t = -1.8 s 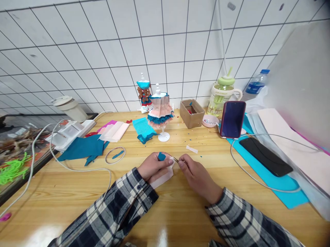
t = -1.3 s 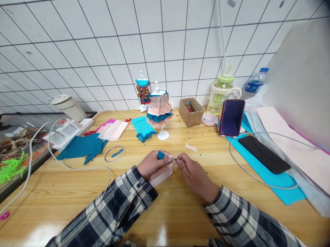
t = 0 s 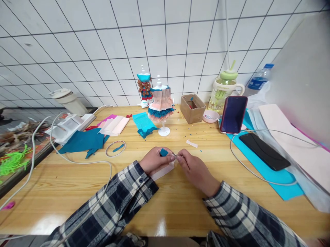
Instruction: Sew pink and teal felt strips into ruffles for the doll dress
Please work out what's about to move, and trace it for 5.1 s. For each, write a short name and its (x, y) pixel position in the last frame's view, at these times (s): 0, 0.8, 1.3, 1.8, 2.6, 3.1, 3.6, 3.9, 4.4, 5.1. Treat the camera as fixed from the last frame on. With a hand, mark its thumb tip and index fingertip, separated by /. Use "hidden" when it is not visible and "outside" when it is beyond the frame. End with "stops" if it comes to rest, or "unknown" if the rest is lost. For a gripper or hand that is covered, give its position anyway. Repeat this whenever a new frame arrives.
left hand: (179, 158)/(172, 160) (175, 154)/(173, 157) (176, 154)/(174, 157) (175, 154)/(174, 157) (175, 154)/(175, 157) (173, 153)/(174, 156) (173, 151)/(171, 155) (176, 156)/(174, 159) stops

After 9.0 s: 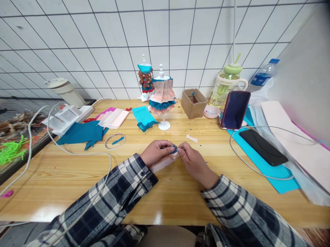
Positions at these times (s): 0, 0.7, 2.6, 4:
pink and teal felt strips: (166, 160) (166, 159) (139, 145) (162, 136)
small metal thread snips: (178, 148) (178, 147) (171, 145) (188, 136)
left hand: (177, 149)/(176, 150) (176, 146)/(173, 146) (114, 118)/(125, 117) (176, 168)/(172, 175)
right hand: (178, 149)/(178, 153) (180, 148)/(181, 155) (161, 152)/(164, 147) (175, 139)/(178, 133)

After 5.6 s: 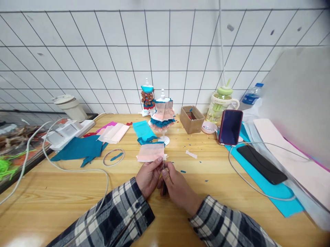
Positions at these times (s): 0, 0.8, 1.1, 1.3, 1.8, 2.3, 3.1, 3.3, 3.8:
pink and teal felt strips: hidden (152, 152) (153, 152) (153, 152) (154, 153) (156, 154) (160, 154) (165, 160) (163, 209)
small metal thread snips: (164, 173) (164, 174) (165, 173) (165, 173) (168, 174) (167, 176) (185, 158) (184, 159) (194, 157)
right hand: (163, 170)/(161, 172) (164, 169)/(163, 171) (165, 168)/(163, 170) (164, 168)/(163, 171) (166, 167)/(165, 170) (166, 167)/(165, 170) (178, 155)/(177, 153) (181, 154)/(176, 154) (185, 163)/(184, 160)

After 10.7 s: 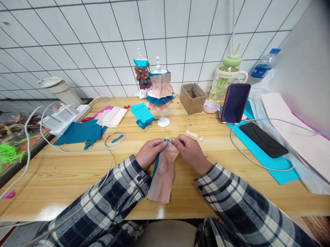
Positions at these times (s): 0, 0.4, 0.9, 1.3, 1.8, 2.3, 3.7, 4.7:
left hand: (170, 143)/(172, 145) (170, 143)/(173, 144) (169, 142)/(172, 143) (169, 142)/(172, 143) (169, 143)/(172, 144) (169, 143)/(172, 145) (172, 147)/(174, 151) (173, 148)/(174, 152)

